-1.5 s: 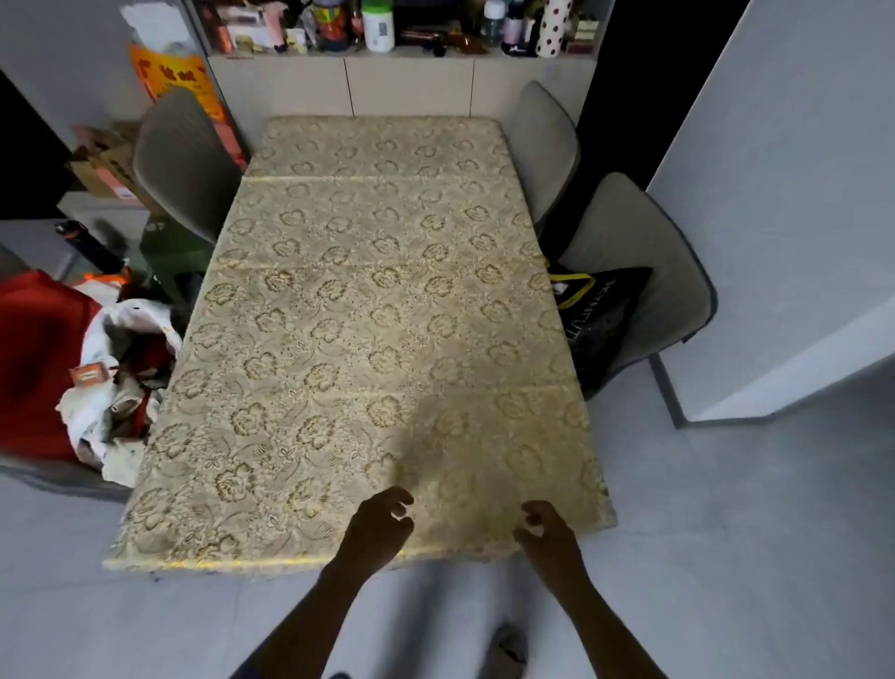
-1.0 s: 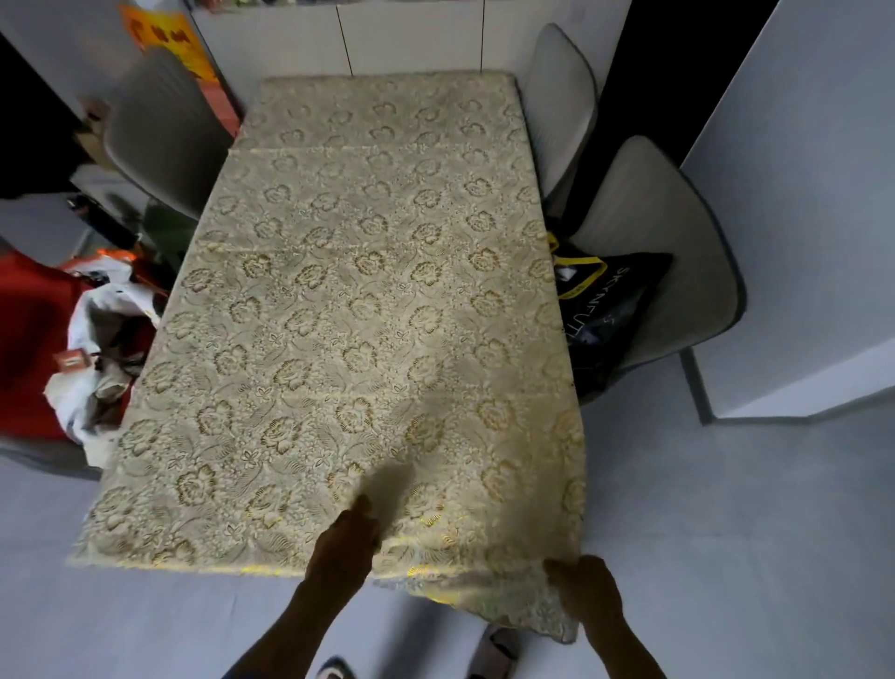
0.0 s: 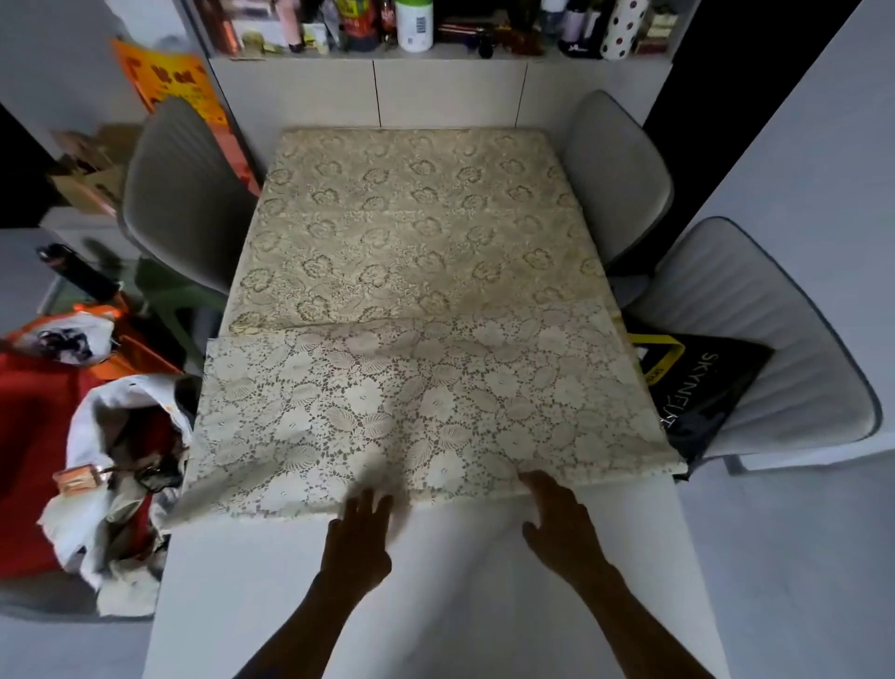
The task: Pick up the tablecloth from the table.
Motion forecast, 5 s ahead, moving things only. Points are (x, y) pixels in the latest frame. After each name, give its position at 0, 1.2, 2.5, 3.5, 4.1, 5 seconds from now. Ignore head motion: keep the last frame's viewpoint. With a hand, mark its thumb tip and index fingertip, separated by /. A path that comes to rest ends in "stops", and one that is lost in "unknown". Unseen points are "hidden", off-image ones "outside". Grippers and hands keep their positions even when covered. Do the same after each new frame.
beige and gold lace tablecloth: (420, 329) (432, 427) (440, 401) (456, 455) (435, 396) (412, 396)
left hand: (377, 546)/(384, 492) (408, 517)/(395, 457) (374, 614)/(378, 539) (294, 607)/(298, 585) (279, 392)/(269, 356) (226, 534)/(195, 506)
right hand: (528, 522)/(524, 470) (545, 530)/(540, 486) (505, 641)/(495, 602) (432, 627)/(419, 602) (343, 512)/(353, 474) (328, 648)/(326, 592)

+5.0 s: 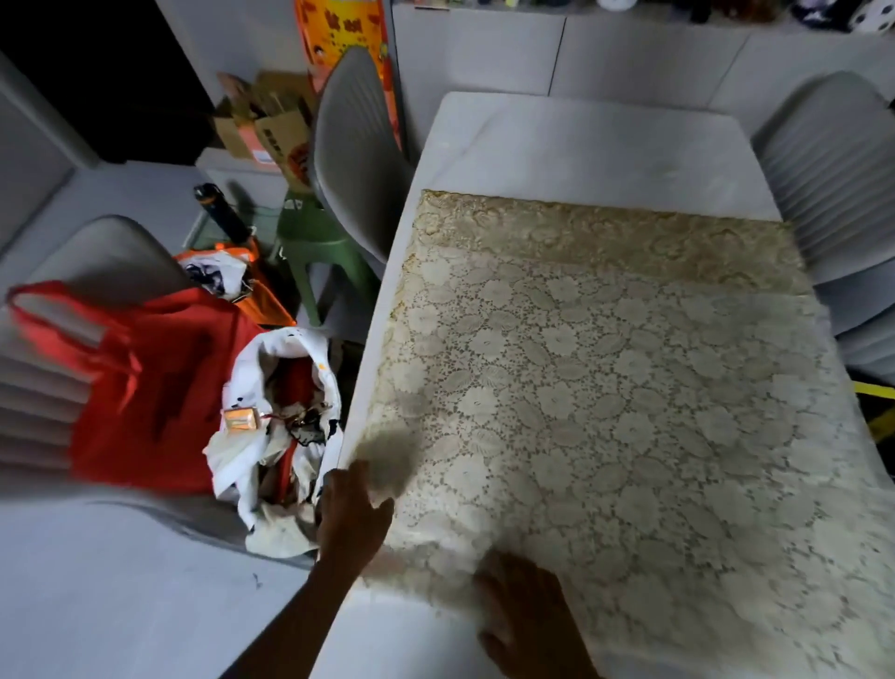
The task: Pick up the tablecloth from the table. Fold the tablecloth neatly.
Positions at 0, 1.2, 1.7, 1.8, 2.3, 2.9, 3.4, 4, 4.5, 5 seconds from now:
beige and gold lace tablecloth: (601, 406) outside outside outside hidden hidden hidden hidden hidden hidden
left hand: (390, 508)/(360, 471) outside unknown

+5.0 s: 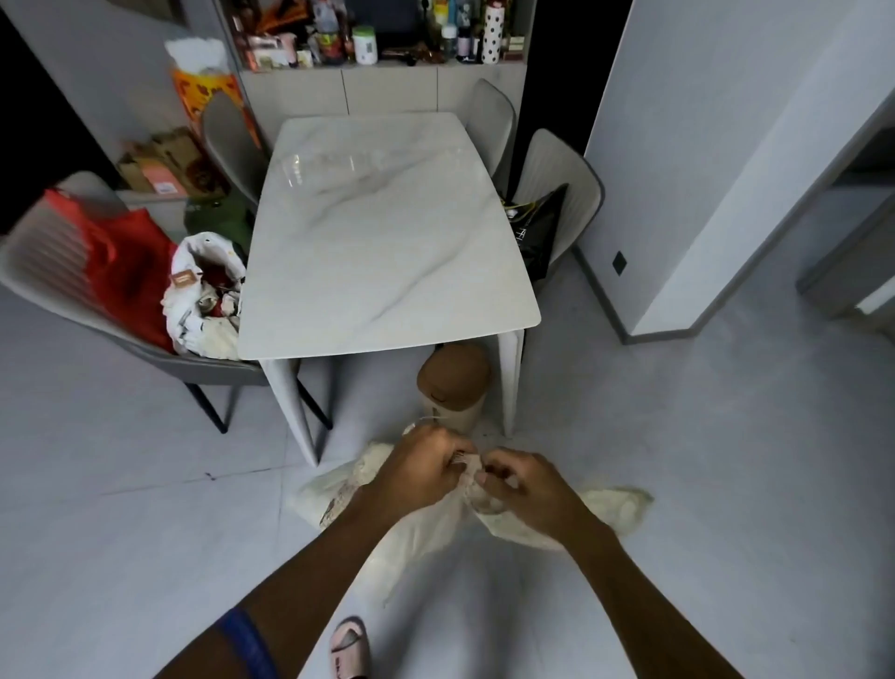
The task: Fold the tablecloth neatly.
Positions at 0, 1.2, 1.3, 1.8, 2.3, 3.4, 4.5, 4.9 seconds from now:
beige and gold lace tablecloth: (454, 511) (452, 497) (456, 494) (444, 486) (461, 489) (439, 463) (355, 498) (362, 458)
left hand: (451, 458)/(470, 459) (343, 520)/(347, 518) (334, 528)/(338, 529) (375, 557)/(397, 548) (403, 485)/(410, 467) (413, 410)/(407, 409) (350, 397)/(348, 398) (324, 385)/(324, 389)
right hand: (463, 486)/(469, 474) (489, 411)/(472, 419) (501, 411)/(483, 416) (514, 420)/(498, 424) (503, 422)/(485, 416) (528, 444)/(526, 431) (356, 462)/(367, 451) (421, 414)/(427, 433)

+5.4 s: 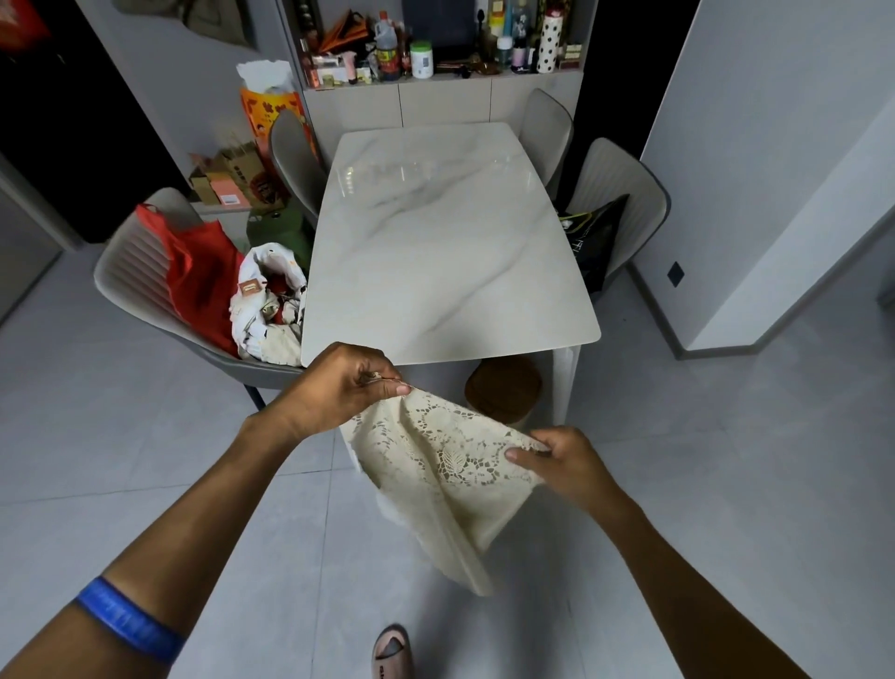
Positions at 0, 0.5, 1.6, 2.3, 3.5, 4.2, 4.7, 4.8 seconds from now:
beige and gold lace tablecloth: (441, 469) (449, 475) (432, 375) (448, 431) (452, 458) (432, 456) (457, 454) (459, 455)
left hand: (408, 388)/(407, 389) (403, 370)/(404, 370) (339, 163)/(341, 176) (354, 257)/(351, 264) (324, 344)/(321, 348) (320, 346)/(320, 347) (314, 348)/(312, 344) (315, 350)/(312, 347)
right hand: (504, 457)/(518, 464) (527, 504)/(521, 492) (516, 448)/(538, 437) (554, 556)/(563, 569) (585, 506)/(578, 522) (671, 600)/(657, 568) (659, 519)/(691, 498) (668, 515)/(697, 495)

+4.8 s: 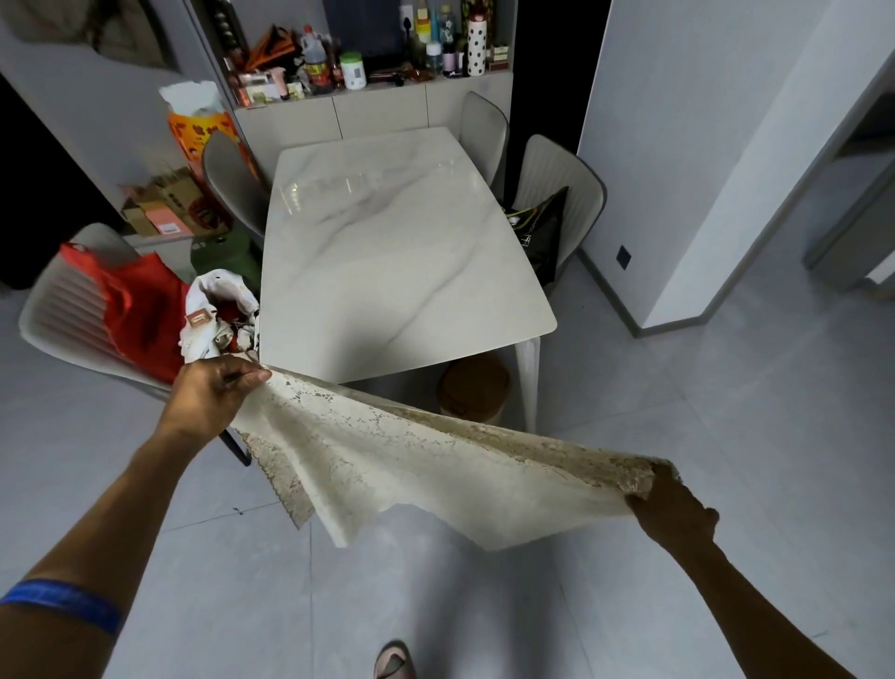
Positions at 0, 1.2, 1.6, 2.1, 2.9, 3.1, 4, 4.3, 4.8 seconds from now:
beige and gold lace tablecloth: (427, 462) (438, 460) (441, 432) (430, 456) (443, 435) (443, 436) (460, 453) (471, 493) (470, 510)
left hand: (266, 377)/(263, 374) (233, 402)/(224, 414) (256, 435)/(232, 448) (230, 442)/(225, 445) (211, 405)/(218, 400) (213, 400)/(217, 392) (386, 417)/(383, 402) (461, 443)/(482, 443) (465, 462)/(454, 468)
right hand: (633, 490)/(657, 467) (628, 401)/(636, 397) (642, 352)/(652, 354) (637, 344)/(649, 341) (670, 366)/(678, 363) (667, 364)/(672, 362) (531, 414)/(544, 424) (466, 440)/(474, 446) (497, 454)/(487, 424)

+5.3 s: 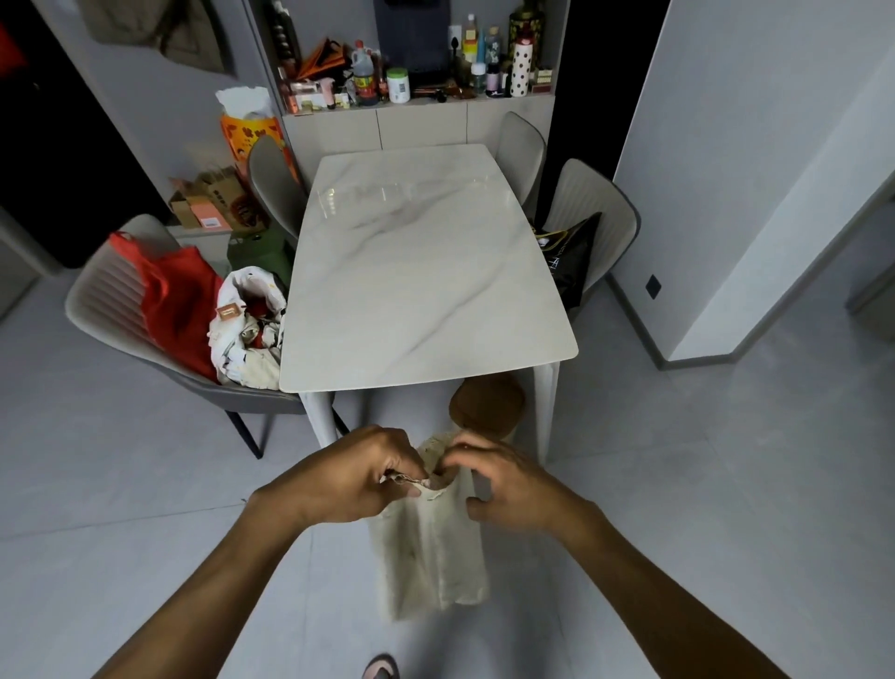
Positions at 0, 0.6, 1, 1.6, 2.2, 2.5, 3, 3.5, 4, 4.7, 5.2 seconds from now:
beige and gold lace tablecloth: (434, 532) (399, 493) (403, 470) (443, 446) (469, 457) (483, 456) (497, 544) (489, 484) (521, 522) (543, 469) (530, 488)
left hand: (420, 488)/(433, 488) (343, 436)/(355, 432) (299, 409)/(306, 406) (315, 406)/(316, 398) (463, 404)/(473, 350) (489, 362)/(490, 362) (493, 548)/(472, 535) (453, 487)/(434, 459) (472, 515)/(456, 517) (587, 521)/(536, 417) (442, 428)/(465, 410)
right hand: (468, 501)/(432, 464) (487, 502)/(481, 480) (528, 435)/(538, 431) (558, 374)/(571, 372) (479, 384)/(487, 356) (509, 451)/(521, 445) (536, 418)/(520, 416) (557, 414)/(546, 408) (702, 434)/(673, 423) (573, 400)/(547, 411) (618, 433)/(621, 446)

